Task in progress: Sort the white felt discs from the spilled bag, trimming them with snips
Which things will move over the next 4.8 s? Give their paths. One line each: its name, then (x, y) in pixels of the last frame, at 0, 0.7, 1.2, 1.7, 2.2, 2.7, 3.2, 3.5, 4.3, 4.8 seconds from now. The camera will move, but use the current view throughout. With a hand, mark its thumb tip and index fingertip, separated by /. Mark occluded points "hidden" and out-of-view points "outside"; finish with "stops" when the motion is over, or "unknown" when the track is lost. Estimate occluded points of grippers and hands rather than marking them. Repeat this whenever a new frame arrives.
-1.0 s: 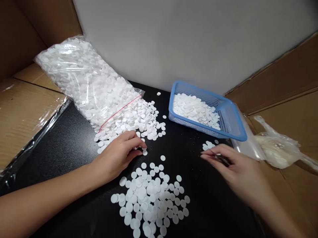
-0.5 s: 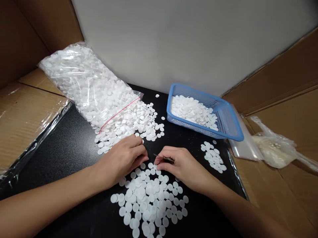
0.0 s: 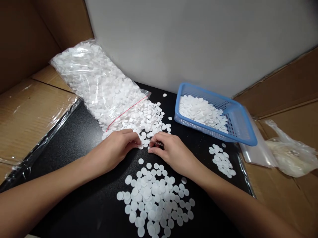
metal thread snips: (159, 144) (157, 141) (158, 153) (159, 143) (155, 144) (154, 142) (155, 148) (151, 151) (201, 156) (208, 169)
bunch of white felt discs: (156, 199) (156, 199) (156, 199) (156, 199) (156, 199) (156, 199) (156, 199) (156, 199) (161, 204) (161, 199)
left hand: (137, 143)/(140, 149) (134, 151)/(137, 149) (134, 152)/(134, 151) (136, 159)/(138, 159) (139, 147)/(137, 149) (138, 150)/(138, 149) (131, 152)/(136, 157) (132, 152)/(134, 156) (155, 184)/(168, 179) outside/(157, 175)
right hand: (149, 149)/(150, 149) (148, 144)/(148, 143) (151, 157)/(152, 160) (150, 148)/(151, 148) (146, 147)/(148, 147) (147, 147)/(145, 145) (147, 154)/(148, 155) (147, 152)/(142, 156) (196, 156)/(186, 150) (174, 225)/(190, 174)

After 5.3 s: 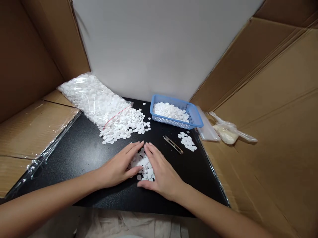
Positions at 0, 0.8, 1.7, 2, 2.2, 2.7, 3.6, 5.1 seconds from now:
bunch of white felt discs: (145, 166) (139, 166) (133, 159) (147, 139) (174, 101) hidden hidden hidden
left hand: (140, 166)/(144, 143) (137, 141)/(143, 138) (126, 171)/(129, 157) (132, 160)/(129, 160) (132, 159)/(127, 162) (164, 104)/(163, 105) (141, 156)/(140, 155) (162, 188)/(161, 154)
right hand: (137, 185)/(144, 146) (133, 186)/(135, 150) (128, 158)/(132, 160) (140, 133)/(144, 144) (167, 97)/(165, 110) (185, 87)/(181, 101) (138, 166)/(141, 151) (168, 98)/(171, 105)

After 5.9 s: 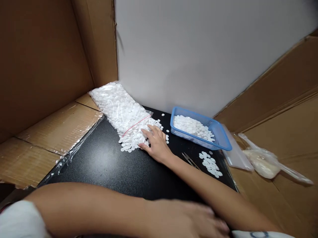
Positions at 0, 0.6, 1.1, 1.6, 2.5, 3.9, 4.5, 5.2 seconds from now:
metal thread snips: (191, 161) (191, 161) (191, 161) (191, 161) (191, 161) (191, 161) (191, 161) (199, 155)
white felt disc: hidden hidden hidden (179, 163) (181, 163) (180, 163) (176, 158) (179, 156)
right hand: (140, 142)/(140, 131) (137, 140)/(136, 134) (160, 165)/(154, 156) (189, 160)/(180, 155) (183, 162)/(182, 166) (180, 165)/(179, 163) (181, 167)/(178, 168) (199, 155)/(190, 146)

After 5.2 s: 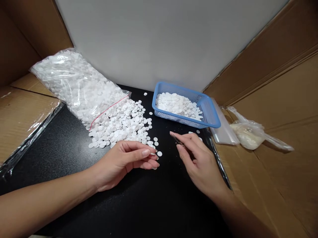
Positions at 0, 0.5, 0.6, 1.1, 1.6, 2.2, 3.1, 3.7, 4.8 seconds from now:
metal thread snips: (180, 143) (166, 153) (165, 153) (175, 161) (208, 138) (188, 151) (169, 174) (166, 177) (164, 185)
white felt disc: (152, 153) (148, 150) (150, 151) (159, 166) hidden hidden hidden hidden hidden
left hand: (156, 152)/(154, 152) (154, 148)/(150, 150) (155, 149)/(151, 150) (166, 169)/(157, 168) (147, 177)/(151, 183) (136, 155)/(141, 159) (137, 171)/(139, 172) (135, 168)/(137, 170) (137, 179)/(135, 190)
right hand: (180, 144)/(170, 134) (168, 154)/(157, 141) (166, 156)/(158, 140) (161, 157)/(162, 167) (203, 135)/(200, 137) (178, 149)/(176, 151) (160, 173)/(155, 178) (160, 170)/(154, 176) (161, 181)/(157, 188)

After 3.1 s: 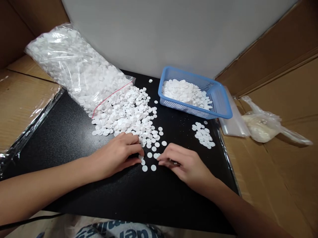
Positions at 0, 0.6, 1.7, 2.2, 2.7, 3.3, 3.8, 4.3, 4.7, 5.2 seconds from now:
metal thread snips: (173, 163) (171, 165) (168, 173) (190, 149) (183, 138) (193, 142) stops
left hand: (139, 159)/(141, 160) (137, 156)/(139, 158) (140, 166)/(138, 177) (137, 148)/(138, 153) (144, 166)/(144, 168) (143, 169)/(148, 168) (146, 168)/(143, 171) (141, 154)/(138, 157) (138, 156)/(139, 159) (135, 147)/(140, 148)
right hand: (162, 161)/(158, 166) (162, 159)/(156, 164) (163, 169)/(159, 175) (178, 146)/(182, 152) (178, 142)/(177, 143) (160, 164)/(161, 164) (159, 158)/(159, 163) (141, 166)/(143, 165) (148, 160)/(150, 165) (160, 144)/(159, 145)

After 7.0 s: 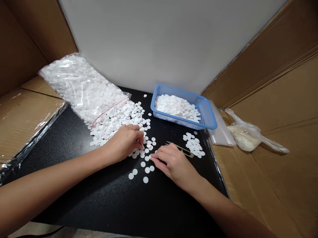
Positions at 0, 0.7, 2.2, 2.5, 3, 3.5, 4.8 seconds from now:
left hand: (139, 144)/(140, 147) (145, 141)/(146, 145) (138, 156)/(140, 160) (134, 146)/(136, 149) (144, 163)/(143, 163) (145, 163)/(143, 168) (132, 143)/(139, 146)
right hand: (153, 156)/(152, 161) (155, 154)/(154, 153) (157, 155)/(159, 158) (149, 165)/(148, 170) (158, 159)/(159, 163) (157, 161)/(157, 166) (159, 153)/(155, 153)

